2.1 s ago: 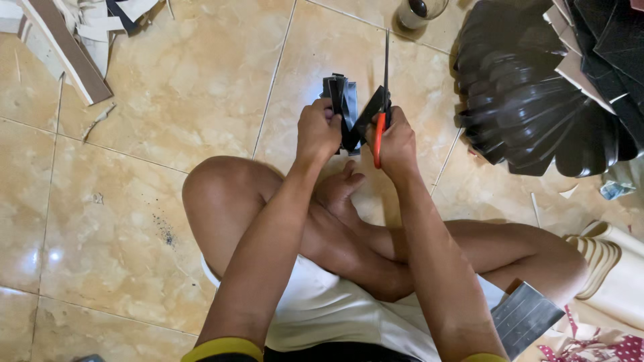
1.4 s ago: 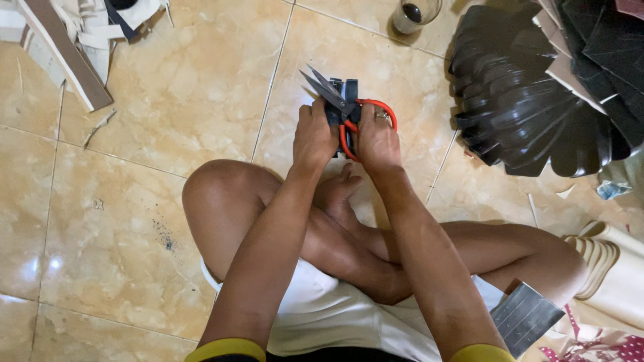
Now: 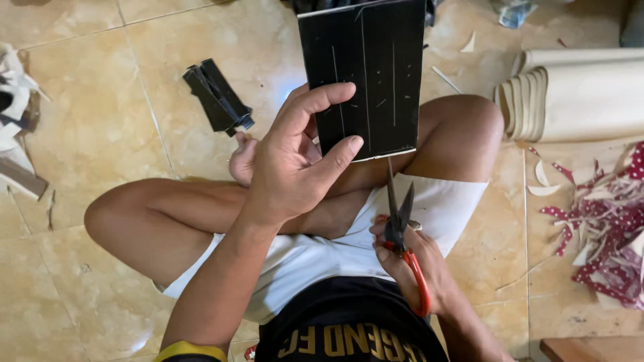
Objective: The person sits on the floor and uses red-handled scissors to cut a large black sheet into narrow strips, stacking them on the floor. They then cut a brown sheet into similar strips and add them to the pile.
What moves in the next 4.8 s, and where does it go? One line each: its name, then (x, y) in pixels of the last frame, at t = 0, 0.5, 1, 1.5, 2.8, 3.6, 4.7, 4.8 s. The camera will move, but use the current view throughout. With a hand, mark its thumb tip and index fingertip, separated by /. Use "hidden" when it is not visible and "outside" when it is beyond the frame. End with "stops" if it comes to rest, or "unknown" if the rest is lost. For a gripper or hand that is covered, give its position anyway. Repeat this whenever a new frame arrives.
red-handled scissors: (399, 239) (373, 206) (386, 214) (431, 233) (406, 264) (423, 274) (369, 217) (369, 218)
small black lined sheet: (364, 80) (335, 89) (351, 105) (434, 178) (340, 113) (362, 152) (320, 119) (319, 119)
left hand: (355, 146)/(345, 93) (348, 155)/(326, 107) (357, 165)/(341, 113) (425, 193)/(428, 144) (352, 155)/(343, 115) (376, 225)/(366, 155) (339, 173)/(322, 110) (338, 177)/(321, 112)
right hand: (384, 251)/(381, 227) (347, 214)/(353, 185) (365, 210)/(371, 228) (406, 239)/(408, 245) (401, 275)/(386, 289) (420, 299)/(400, 298) (350, 228)/(353, 209) (346, 228)/(352, 211)

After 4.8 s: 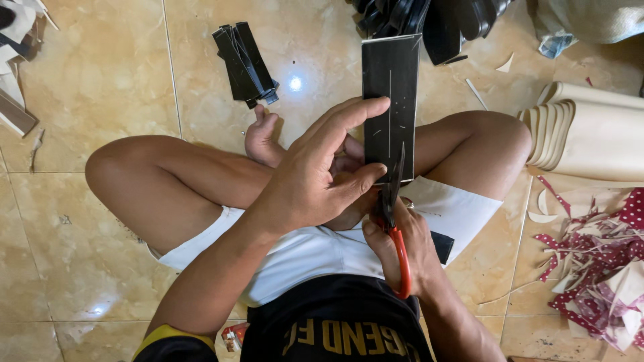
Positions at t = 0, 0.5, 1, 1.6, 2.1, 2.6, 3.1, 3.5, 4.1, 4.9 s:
red-handled scissors: (391, 218) (387, 224) (394, 205) (386, 212) (384, 206) (395, 186) (384, 190) (419, 194) (461, 248) (391, 212)
small black lined sheet: (389, 109) (381, 122) (389, 141) (373, 157) (368, 158) (382, 174) (363, 172) (246, 76) (244, 52) hidden
black rectangular piece: (441, 247) (441, 247) (441, 247) (441, 247) (441, 247) (441, 247) (441, 247) (441, 247) (441, 247) (323, 61)
left hand: (381, 173)/(384, 101) (375, 141)/(371, 73) (385, 162)/(387, 92) (367, 148)/(370, 100) (365, 156)/(366, 104) (382, 177)/(383, 130) (374, 181)/(380, 162) (252, 62)/(251, 56) (275, 61)/(254, 33) (344, 138)/(334, 90)
right hand: (367, 225)/(374, 208) (368, 219)/(376, 236) (369, 210)/(372, 215) (365, 227)/(366, 231) (367, 223)/(367, 215) (371, 209)/(372, 193) (360, 208)/(359, 220) (405, 210)/(395, 213) (451, 257)/(472, 234) (362, 215)/(367, 205)

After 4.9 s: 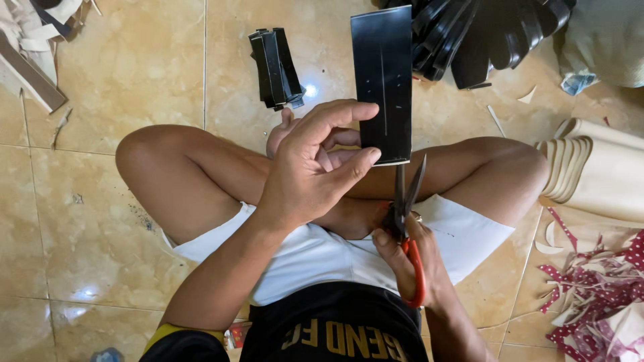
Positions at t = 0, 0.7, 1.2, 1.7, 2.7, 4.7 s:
red-handled scissors: (404, 229) (396, 222) (399, 207) (391, 217) (390, 198) (421, 216)
black rectangular piece: (382, 85) (399, 106) (396, 141) (386, 153) (357, 183) hidden
left hand: (372, 155)/(369, 109) (387, 175)/(391, 128) (392, 165)/(394, 111) (389, 158)/(393, 112) (366, 162)/(375, 142) unknown
right hand: (376, 229)/(379, 220) (375, 221)/(375, 218) (371, 213)/(377, 215) (369, 217)/(369, 223) (372, 208)/(369, 224) (403, 214)/(399, 212)

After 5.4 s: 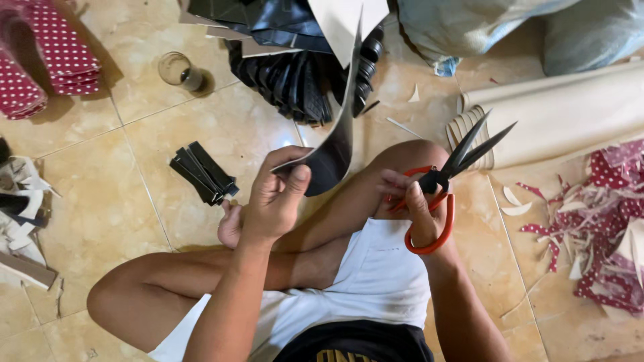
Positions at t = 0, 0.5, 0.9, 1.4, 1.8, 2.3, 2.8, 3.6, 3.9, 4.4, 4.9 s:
red-handled scissors: (436, 181) (461, 138) (581, 234) (521, 255) (501, 256) (531, 272) (561, 287) (380, 270) (371, 258) (374, 262) (369, 252)
large black lined sheet: (337, 136) (404, 137) (568, 192) (465, 199) (422, 207) (414, 190) (431, 216) (249, 165) (249, 172) (242, 176) (253, 174)
beige-backed sheet: (347, 22) outside hidden hidden hidden hidden hidden hidden hidden hidden hidden
left hand: (309, 172)/(310, 154) (318, 9)/outside unknown
right hand: (416, 183)/(396, 177) (442, 146)/(425, 140) (549, 218)/(538, 225) (476, 229)/(502, 232) (464, 241)/(472, 244) (486, 271)/(504, 264) (514, 299)/(533, 288) (369, 284)/(367, 271) (356, 272)/(354, 250) (358, 267)/(363, 270) (355, 258)/(358, 254)

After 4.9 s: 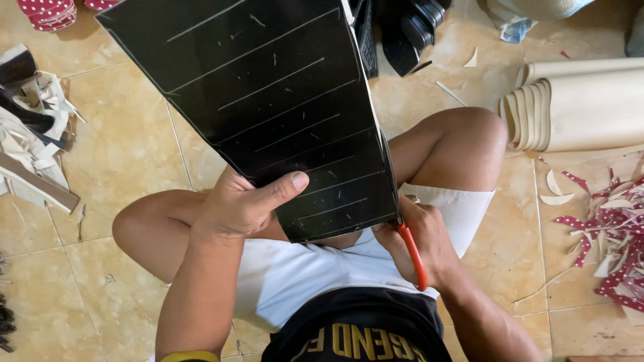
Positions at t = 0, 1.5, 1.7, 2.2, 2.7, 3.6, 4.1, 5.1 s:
red-handled scissors: (399, 219) (405, 233) (405, 225) (419, 211) (447, 197) (456, 200) (509, 158) (444, 295)
large black lined sheet: (282, 116) (307, 140) (324, 162) (348, 186) (377, 222) (386, 229) (358, 232) (453, 170)
left hand: (300, 180)/(301, 155) (289, 186)/(301, 139) (315, 184)/(323, 154) (341, 206)/(346, 173) (364, 221)/(381, 184) (374, 228)/(385, 176) (313, 193)/(358, 165) (416, 202)/(417, 169)
right hand: (383, 224)/(386, 219) (388, 236)/(388, 224) (379, 229)/(379, 212) (397, 209)/(399, 202) (417, 198)/(424, 178) (427, 197)/(427, 191) (473, 193)/(459, 174) (430, 304)/(427, 309)

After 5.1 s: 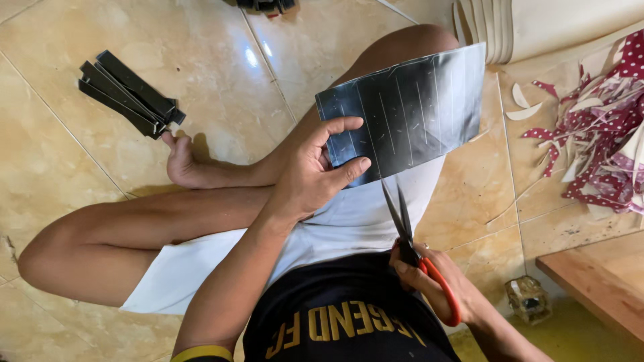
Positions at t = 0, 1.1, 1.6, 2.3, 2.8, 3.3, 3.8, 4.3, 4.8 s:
red-handled scissors: (411, 249) (395, 236) (391, 216) (389, 206) (397, 180) (347, 181) (326, 201) (337, 196) (328, 177)
large black lined sheet: (402, 116) (408, 131) (414, 134) (421, 127) (421, 109) stops
black rectangular piece: hidden hidden hidden hidden (322, 226) (232, 133) (185, 101) (191, 117) (238, 160)
left hand: (366, 163)/(362, 123) (371, 182)/(362, 138) (370, 184)/(360, 140) (370, 188)/(359, 142) (310, 250)/(298, 168) (263, 165)/(148, 120) (250, 160)/(193, 110) (253, 169)/(195, 111) (270, 174)/(225, 110)
right hand: (398, 263)/(397, 266) (381, 242)/(391, 255) (374, 228)/(382, 227) (376, 221)/(383, 218) (367, 221)/(357, 204) (310, 207)/(300, 195) (286, 220)/(302, 166) (313, 201)/(325, 207) (294, 197)/(303, 173)

